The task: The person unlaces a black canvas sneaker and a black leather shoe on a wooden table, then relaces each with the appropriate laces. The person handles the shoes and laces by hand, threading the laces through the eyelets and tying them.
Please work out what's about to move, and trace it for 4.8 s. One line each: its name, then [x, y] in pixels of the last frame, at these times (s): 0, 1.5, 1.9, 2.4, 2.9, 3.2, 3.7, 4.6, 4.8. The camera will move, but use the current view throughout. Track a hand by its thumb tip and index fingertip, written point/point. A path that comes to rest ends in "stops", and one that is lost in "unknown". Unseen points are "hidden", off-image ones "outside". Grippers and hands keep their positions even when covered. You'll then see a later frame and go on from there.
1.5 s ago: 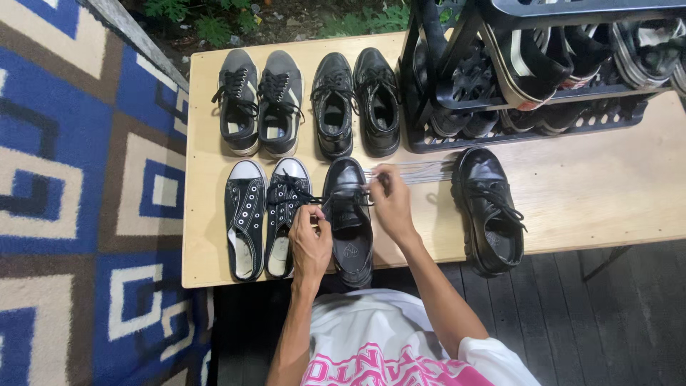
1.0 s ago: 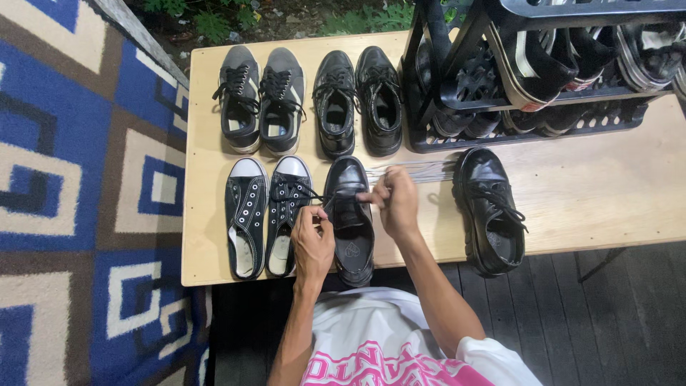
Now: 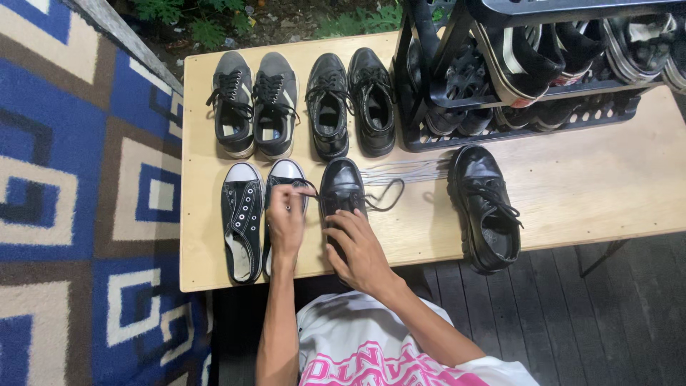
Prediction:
black shoelace: [343, 198] [343, 201] [310, 196] [312, 197] [329, 199] [312, 192] [309, 188] [394, 212] [401, 222]
left hand: [294, 190]/[298, 193] [333, 201]/[324, 198] [274, 198]/[274, 198] [300, 201]/[297, 194] [327, 197]/[318, 198] [329, 206]/[324, 206] [316, 199]/[318, 205] [326, 229]/[331, 201] [320, 244]/[323, 229]
right hand: [329, 248]/[326, 231] [335, 242]/[331, 235] [336, 241]/[333, 232] [336, 238]/[334, 232] [338, 237]/[336, 233] [337, 237]/[338, 220] [335, 238]/[335, 210] [491, 165]/[482, 170] [553, 168]/[543, 171]

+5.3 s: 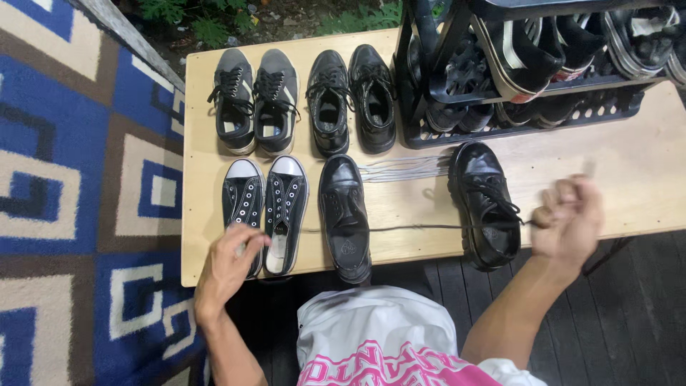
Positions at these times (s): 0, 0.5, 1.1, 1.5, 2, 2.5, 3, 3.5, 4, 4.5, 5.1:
black shoelace: [402, 227] [359, 258] [366, 230] [403, 229] [393, 217] [383, 225] [367, 230] [335, 214] [438, 225] [405, 210] [439, 234]
left hand: [261, 239]/[265, 241] [339, 261]/[338, 253] [287, 214]/[280, 207] [358, 220]/[356, 212] [378, 220]/[376, 210] [371, 220]/[375, 205] [331, 198]/[338, 194] [191, 185]/[193, 182] [394, 207]/[402, 206] [381, 204]/[397, 200] [425, 250]/[432, 220]
right hand: [584, 181]/[578, 186] [379, 246]/[376, 258] [441, 233]/[432, 232] [452, 223]/[445, 219] [386, 230]/[376, 224] [376, 234]/[370, 230] [369, 238]/[358, 232] [442, 240]/[434, 231] [436, 229]/[438, 207] [391, 251]/[388, 225] [435, 240]/[426, 229]

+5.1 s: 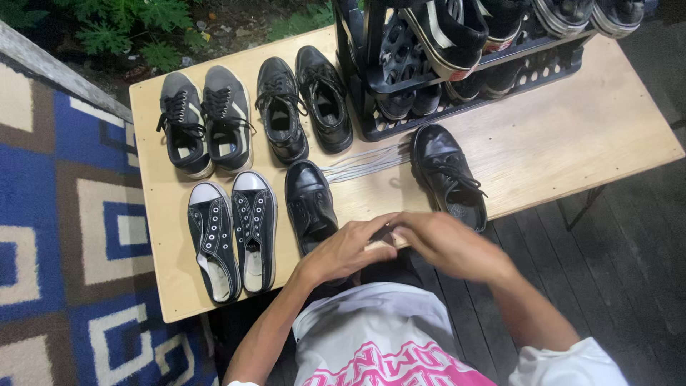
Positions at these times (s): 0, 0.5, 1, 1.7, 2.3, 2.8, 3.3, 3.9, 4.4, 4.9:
black leather shoe: [314, 216] [314, 216] [313, 228] [389, 197] [539, 150] [527, 156] [521, 159] stops
black leather shoe: [448, 180] [448, 180] [448, 180] [448, 180] [456, 187] [458, 184] [431, 208] [338, 222] stops
black shoelace: [386, 231] [369, 162] stops
black shoelace: [453, 175] [453, 175] [453, 175] [453, 175] [453, 175] [453, 175] [453, 175] [453, 175] [336, 215] [321, 214]
left hand: [392, 245]/[396, 214] [350, 165]/[348, 161] [303, 189]/[300, 170] [353, 257]/[350, 232] [463, 261]/[475, 226] [467, 250]/[482, 238] [426, 298]/[445, 292] [349, 292]/[354, 274] [320, 217]/[315, 212] [286, 218]/[285, 216]
right hand: [397, 233]/[389, 224] [394, 165]/[385, 159] [341, 247]/[340, 203] [422, 283]/[446, 242] [537, 202]/[569, 172] [529, 209]/[562, 161] [438, 251]/[459, 195] [368, 247]/[350, 204] [364, 246]/[344, 206] [350, 246]/[341, 214]

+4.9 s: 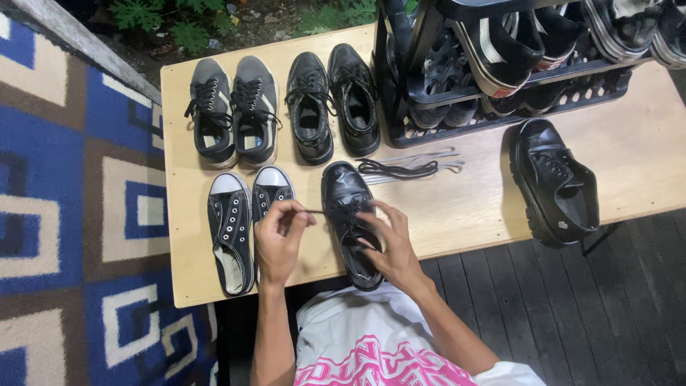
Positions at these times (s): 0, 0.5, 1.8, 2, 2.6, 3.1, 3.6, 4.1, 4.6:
black shoelace: [338, 212] [343, 215] [352, 211] [351, 210] [350, 208] [351, 211] stops
left hand: [305, 213]/[304, 211] [286, 236]/[276, 214] [346, 223]/[341, 219] [347, 221]/[338, 211] [340, 212]/[337, 212] [331, 217]/[335, 199] [254, 221]/[275, 232] [348, 232]/[318, 216] [342, 221]/[346, 211]
right hand: [365, 248]/[360, 216] [363, 212]/[354, 215] [359, 215]/[361, 212] [360, 219]/[360, 208] [365, 213]/[364, 209] [373, 213]/[365, 216] [425, 201]/[424, 213] [361, 232]/[367, 214] [370, 218]/[373, 206]

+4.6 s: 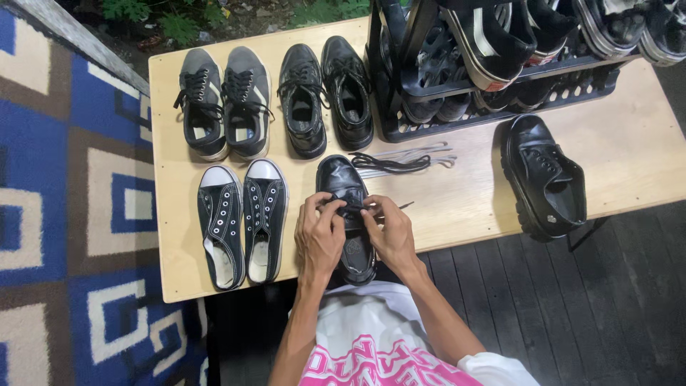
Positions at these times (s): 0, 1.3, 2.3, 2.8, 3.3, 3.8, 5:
left hand: [336, 216]/[340, 206] [352, 219]/[344, 208] [331, 220]/[319, 206] [329, 220]/[324, 209] [329, 219]/[326, 209] [331, 221]/[332, 209] [351, 213]/[351, 199]
right hand: [364, 213]/[367, 201] [362, 211]/[365, 201] [355, 204]/[358, 197] [390, 181]/[386, 181] [355, 215]/[353, 206] [415, 194]/[422, 177] [371, 209]/[372, 199]

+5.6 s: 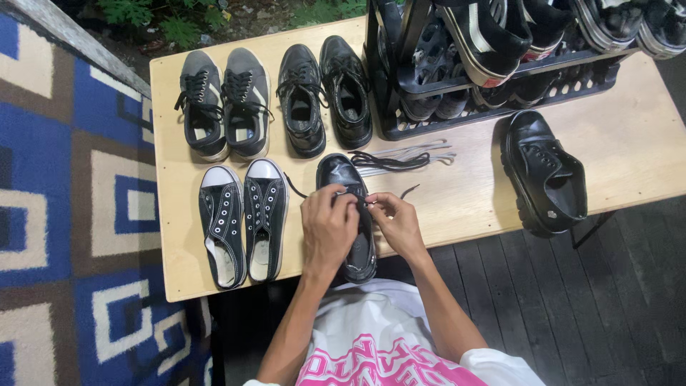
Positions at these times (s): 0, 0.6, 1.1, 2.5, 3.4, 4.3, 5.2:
black shoelace: [354, 197] [328, 202] [335, 201] [333, 204] [352, 199] [352, 196] [323, 198]
left hand: [351, 209]/[350, 202] [277, 198]/[273, 187] [315, 193]/[312, 192] [324, 218]/[313, 204] [325, 219]/[317, 202] [339, 192]/[335, 192] [276, 193]/[268, 194]
right hand: [368, 208]/[366, 201] [368, 208]/[365, 202] [369, 207]/[366, 201] [351, 211]/[351, 196] [407, 163]/[404, 163] [373, 206]/[372, 193] [373, 207]/[372, 186]

